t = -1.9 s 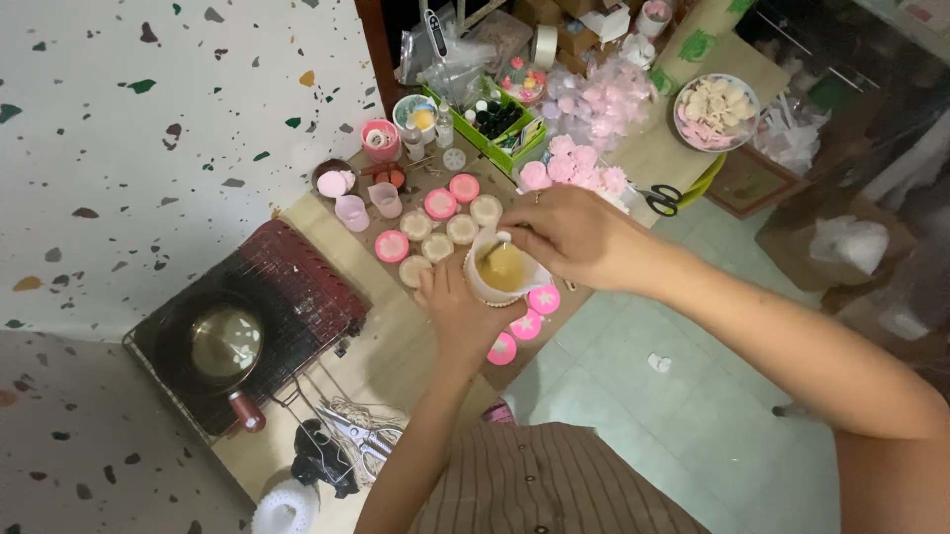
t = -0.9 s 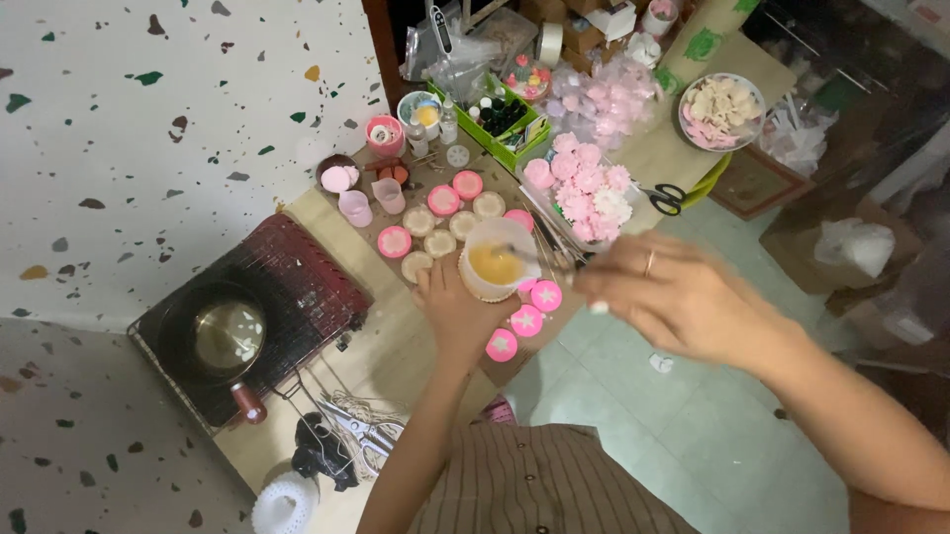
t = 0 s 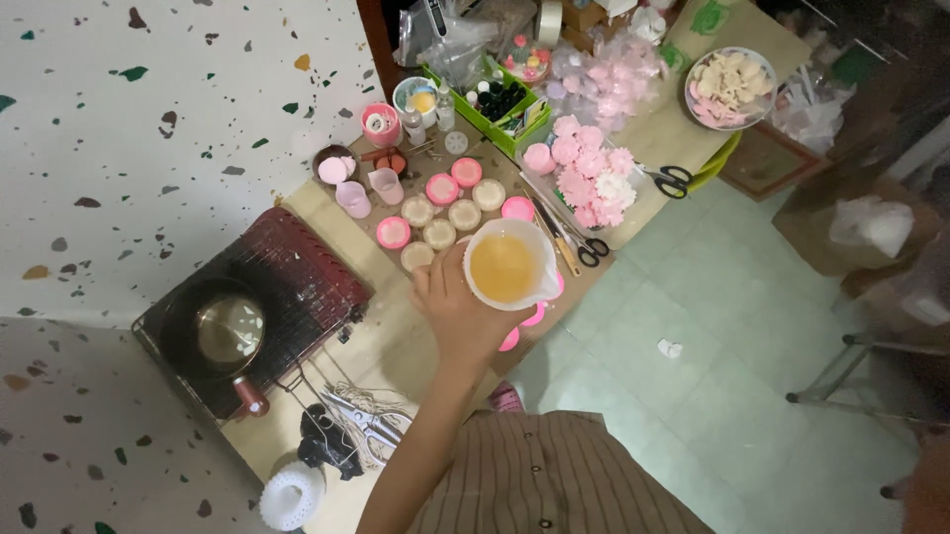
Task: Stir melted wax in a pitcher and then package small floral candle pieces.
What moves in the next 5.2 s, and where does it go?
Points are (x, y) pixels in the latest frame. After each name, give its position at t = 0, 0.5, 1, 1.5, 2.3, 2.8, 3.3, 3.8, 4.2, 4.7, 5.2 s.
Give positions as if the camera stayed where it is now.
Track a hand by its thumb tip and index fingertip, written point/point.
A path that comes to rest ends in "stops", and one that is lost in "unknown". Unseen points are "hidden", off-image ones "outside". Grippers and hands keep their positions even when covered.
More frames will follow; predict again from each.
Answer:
translucent plastic pitcher: (509, 266) (507, 270) (501, 277) (497, 275) (498, 281) (501, 283) (505, 286) stops
left hand: (536, 300)/(473, 242) (534, 302)/(472, 246) (525, 312)/(474, 264) (521, 313)/(470, 265) (521, 311)/(469, 267) (520, 314)/(476, 271) (526, 318)/(480, 272) (525, 315)/(480, 272) (525, 315)/(483, 273) (531, 321)/(484, 273) (532, 322)/(486, 272)

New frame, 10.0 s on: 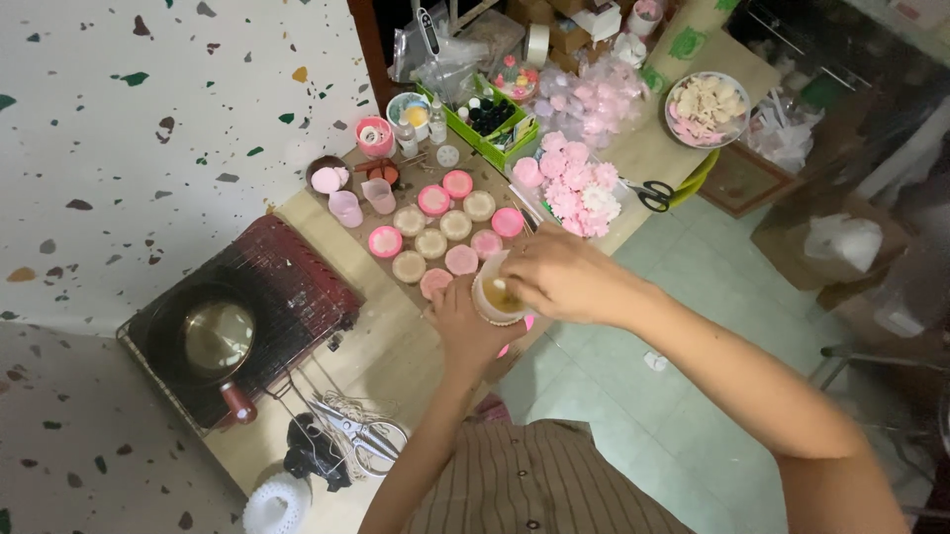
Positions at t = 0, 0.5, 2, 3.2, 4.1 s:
translucent plastic pitcher: (502, 289) (501, 287) (537, 333) (569, 317) (555, 297)
left hand: (523, 321)/(480, 276) (522, 320)/(480, 275) (563, 366)/(519, 310) (588, 350)/(549, 306) (568, 336)/(531, 285)
right hand: (513, 287)/(515, 282) (505, 306)/(509, 295) (548, 346)/(547, 336) (604, 321)/(589, 308) (574, 307)/(574, 304)

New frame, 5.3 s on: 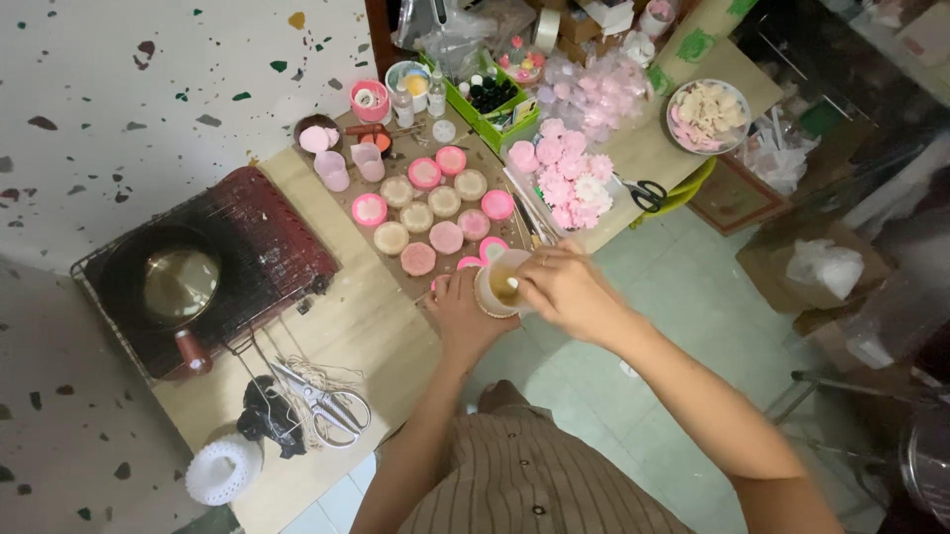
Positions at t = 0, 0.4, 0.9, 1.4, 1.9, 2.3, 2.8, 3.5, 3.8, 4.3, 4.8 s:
left hand: (517, 321)/(479, 269) (510, 320)/(472, 269) (504, 319)/(459, 266) (507, 315)/(466, 264) (506, 325)/(470, 276) (505, 326)/(467, 279) (503, 327)/(465, 277) stops
right hand: (521, 286)/(520, 281) (507, 280)/(507, 271) (502, 283)/(501, 273) (527, 310)/(516, 293) (510, 304)/(511, 299) (515, 294)/(507, 282) (506, 297)/(505, 288) (506, 308)/(500, 300) (499, 303)/(498, 293) (500, 297)/(500, 289) (497, 291)/(493, 278)

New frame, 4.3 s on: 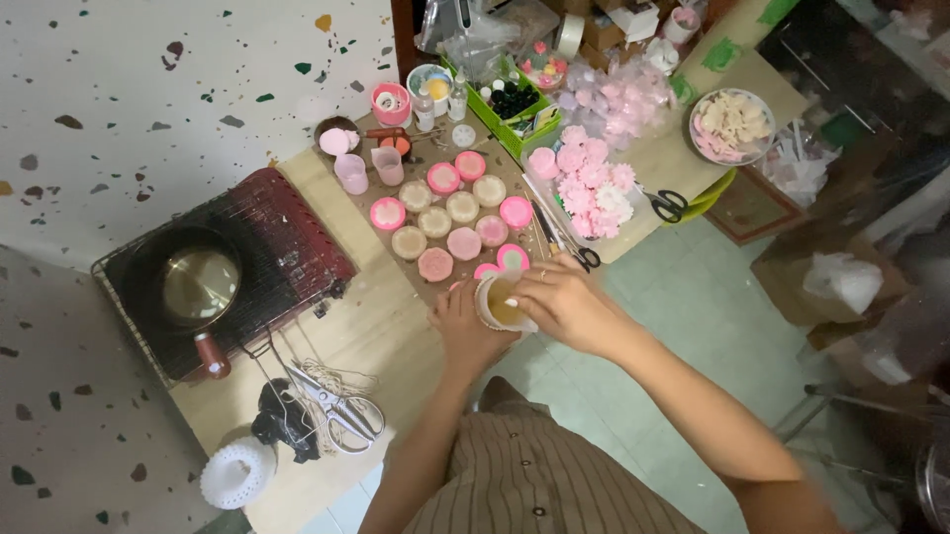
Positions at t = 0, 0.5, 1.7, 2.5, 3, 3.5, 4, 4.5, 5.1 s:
thin metal stirring spoon: hidden hidden (501, 292) (504, 285) (514, 273) (542, 275) (542, 275) (540, 288) (520, 287)
left hand: (521, 334)/(479, 280) (516, 329)/(477, 278) (514, 328)/(474, 278) (515, 322)/(477, 278) (517, 322)/(477, 275) (521, 309)/(482, 267) (526, 316)/(479, 270) (528, 324)/(482, 273) (526, 327)/(484, 273)
right hand: (517, 306)/(517, 298) (515, 300)/(511, 288) (512, 293)/(502, 287) (509, 287)/(509, 278) (531, 278)/(520, 250) (509, 320)/(517, 284) (509, 319)/(517, 290) (556, 298)/(559, 268) (534, 295)/(530, 285)

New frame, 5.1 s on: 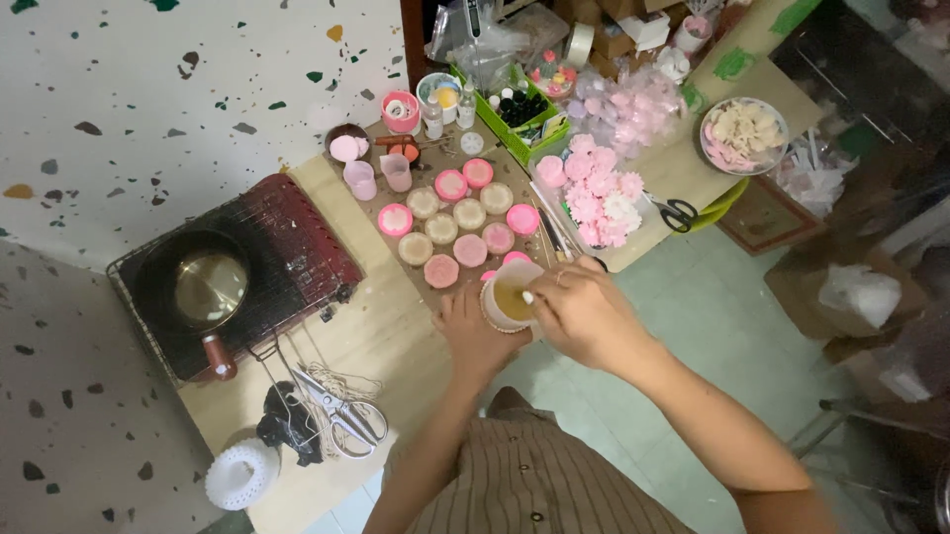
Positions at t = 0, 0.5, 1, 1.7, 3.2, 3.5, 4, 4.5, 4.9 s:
thin metal stirring spoon: (522, 294) (517, 289) (513, 290) (508, 296) (505, 287) (511, 284) (508, 288) (505, 293) (502, 298)
right hand: (536, 302)/(532, 293) (534, 292)/(527, 281) (532, 298)/(519, 281) (523, 295)/(514, 286) (515, 283)/(505, 272) (521, 281)/(523, 278) (519, 285)/(525, 280) (517, 279)/(514, 270) (508, 293)/(515, 293)

